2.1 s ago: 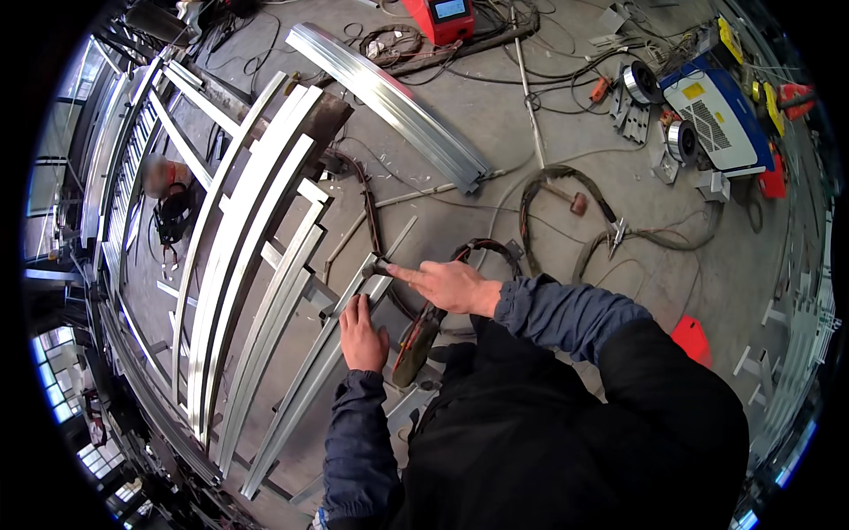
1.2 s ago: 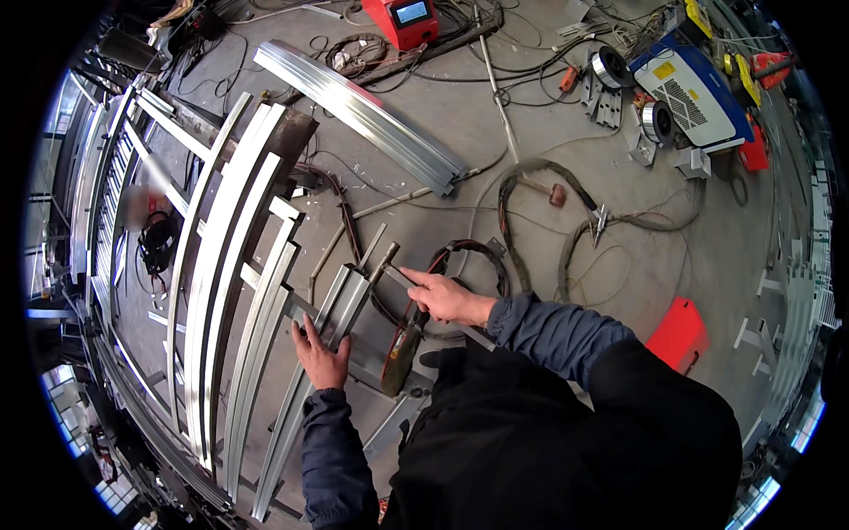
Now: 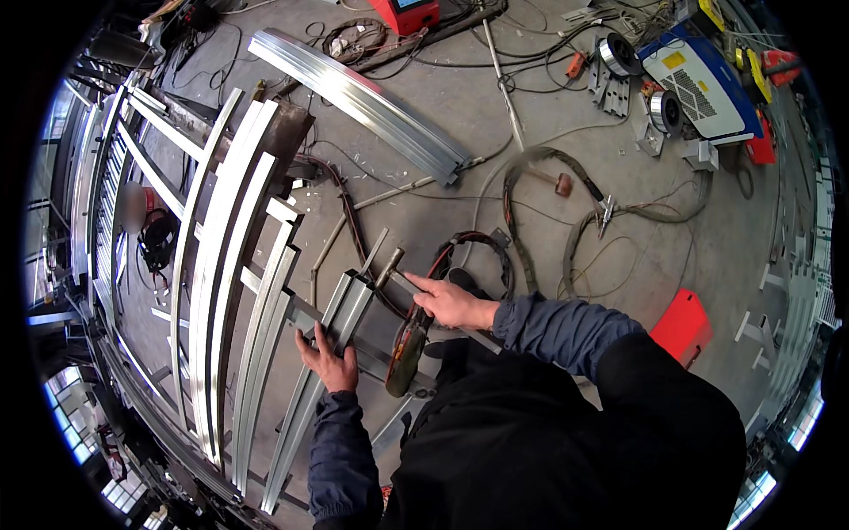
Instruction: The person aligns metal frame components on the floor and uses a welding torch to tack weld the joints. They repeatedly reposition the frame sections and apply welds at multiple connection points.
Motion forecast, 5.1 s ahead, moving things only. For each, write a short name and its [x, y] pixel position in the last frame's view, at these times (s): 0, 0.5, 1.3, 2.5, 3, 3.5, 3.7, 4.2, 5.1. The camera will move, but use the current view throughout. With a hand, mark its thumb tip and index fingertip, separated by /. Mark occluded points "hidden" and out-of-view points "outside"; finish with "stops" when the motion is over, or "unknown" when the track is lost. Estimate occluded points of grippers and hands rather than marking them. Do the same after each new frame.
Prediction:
small steel hammer: [399, 277] [397, 276] [390, 273] [376, 257] [377, 261] [400, 267] [396, 277] [389, 272] [393, 268]
right hand: [418, 298]/[409, 277] [416, 295]/[406, 271] [407, 291]/[398, 267] [392, 275]/[383, 251] [394, 279]/[384, 255] [415, 288]/[407, 262] [414, 294]/[404, 269] [408, 289]/[399, 268] [409, 287]/[401, 263]

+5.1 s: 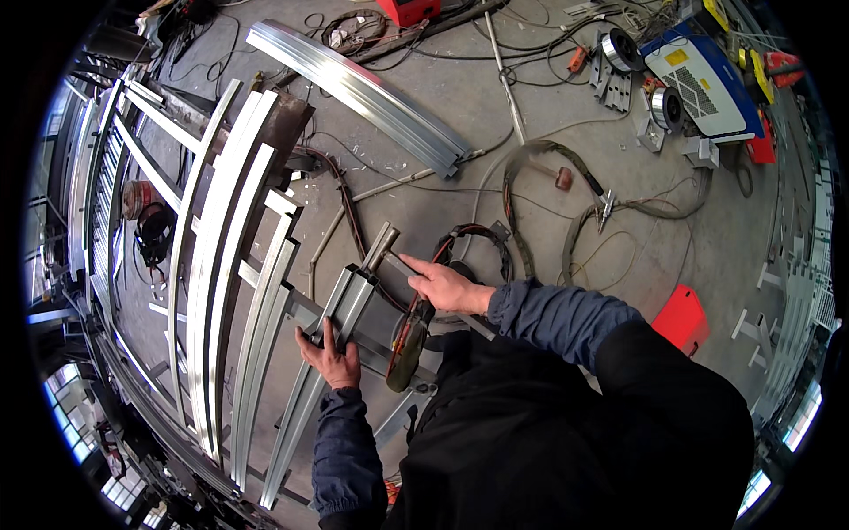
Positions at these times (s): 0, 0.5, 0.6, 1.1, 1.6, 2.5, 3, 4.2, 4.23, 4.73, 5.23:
small steel hammer: [395, 261] [379, 256] [377, 256] [392, 266] [406, 264] [396, 259] [416, 179] [396, 244] [393, 245] [357, 239] [323, 226]
left hand: [347, 345]/[326, 317] [346, 344]/[325, 316] [346, 344]/[324, 317] [346, 344]/[325, 317] [347, 345]/[325, 318] [347, 344]/[326, 318] [353, 343]/[328, 317] [358, 345]/[334, 320] stops
right hand: [411, 280]/[403, 256] [396, 274]/[386, 248] [394, 273]/[383, 248] [413, 282]/[401, 258] [424, 285]/[415, 259] [411, 282]/[407, 261] [398, 195]/[395, 186] [409, 247]/[399, 240] [406, 247]/[397, 239] [366, 226]/[360, 227] [345, 241]/[338, 234]

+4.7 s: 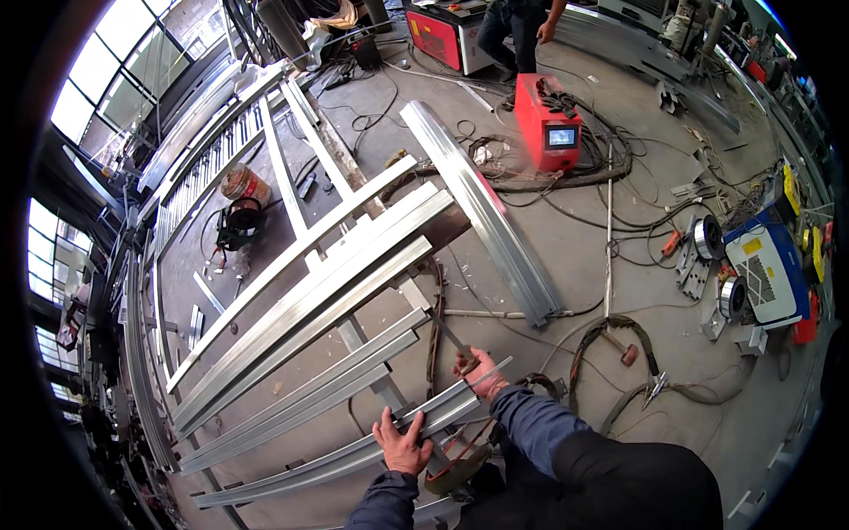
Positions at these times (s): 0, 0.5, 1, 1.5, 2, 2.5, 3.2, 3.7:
small steel hammer: [460, 355] [438, 335] stops
left hand: [431, 442]/[422, 413] [435, 444]/[425, 415] [433, 438]/[423, 410] [432, 465]/[404, 437] outside/[362, 525] outside/[383, 522] [401, 527]/[399, 512] [410, 529]/[408, 514]
right hand: [473, 348]/[467, 346] [453, 353]/[444, 344] [546, 421]/[541, 414] [544, 456]/[539, 449] [499, 492]/[503, 480] [472, 522]/[481, 510] outside outside

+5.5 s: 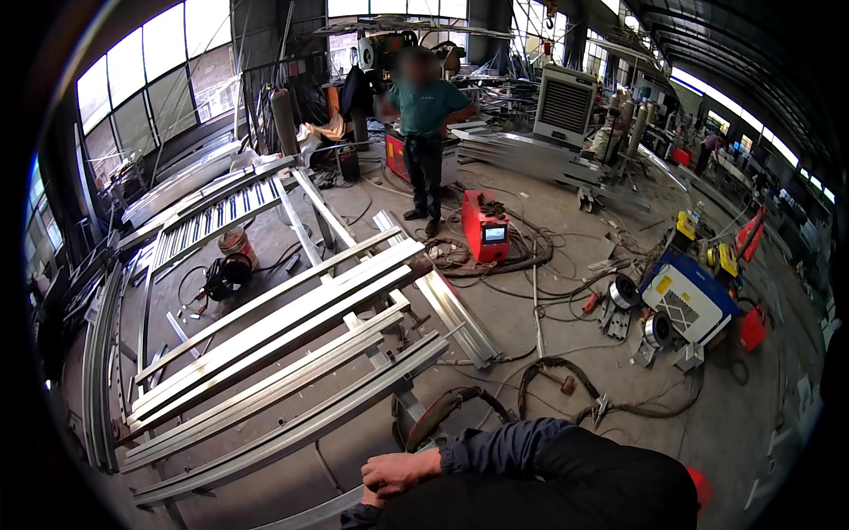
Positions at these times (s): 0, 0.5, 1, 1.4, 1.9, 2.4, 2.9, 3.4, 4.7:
right hand: [382, 495]/[379, 488] [384, 497]/[380, 490] [385, 501]/[382, 495] [386, 511]/[382, 506] [397, 500]/[396, 493] [417, 488]/[412, 484] [374, 509]/[369, 504] outside [360, 408]/[351, 387]

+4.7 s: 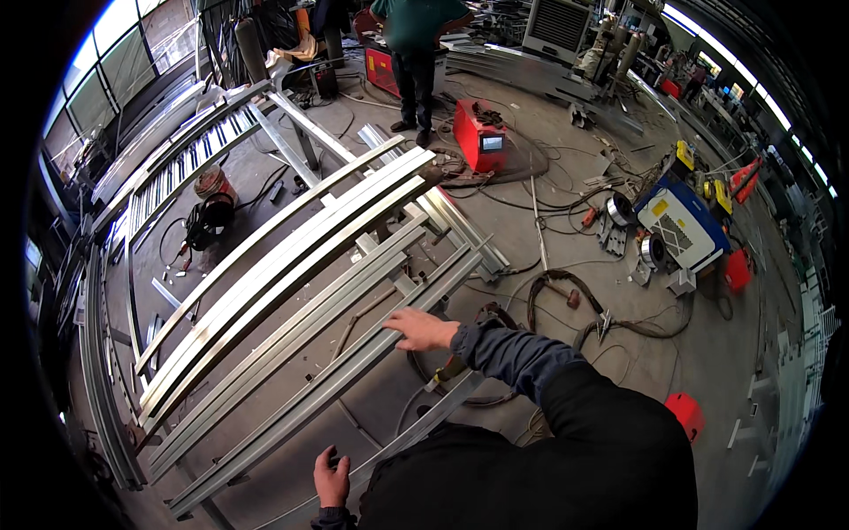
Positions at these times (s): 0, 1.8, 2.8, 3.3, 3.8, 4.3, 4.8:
left hand: [346, 458]/[333, 446] [292, 419]/[282, 408] [303, 424]/[285, 412] stops
right hand: [402, 343]/[387, 321] [384, 364]/[356, 339] stops

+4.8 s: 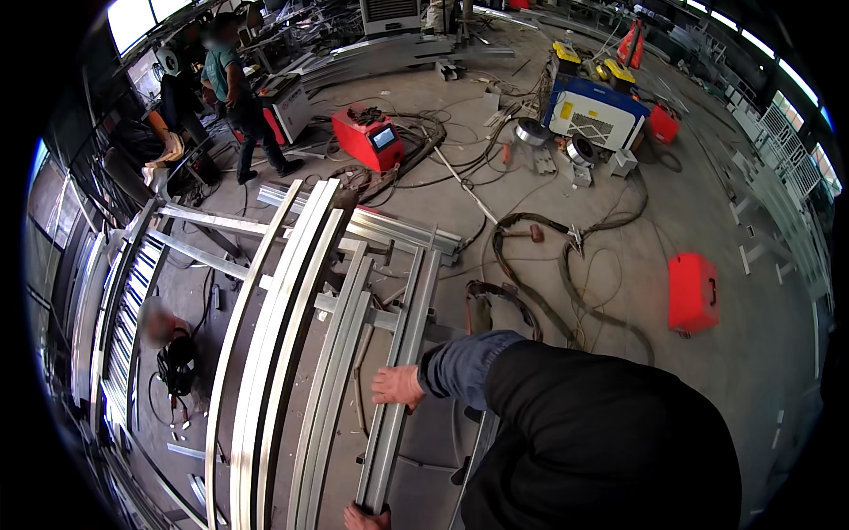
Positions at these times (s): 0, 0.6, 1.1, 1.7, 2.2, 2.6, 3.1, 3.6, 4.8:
welding torch with wrapped cable: [479, 315] [479, 315] [479, 315] [479, 315] [479, 315] [479, 315] [479, 315] [479, 315] [480, 370]
right hand: [414, 408]/[376, 399] [416, 408]/[377, 398] [416, 407]/[377, 398] [416, 406]/[378, 398] [416, 407]/[377, 396] [416, 406]/[378, 397] [417, 406]/[380, 396] [407, 409]/[374, 397] [478, 379]/[480, 376]

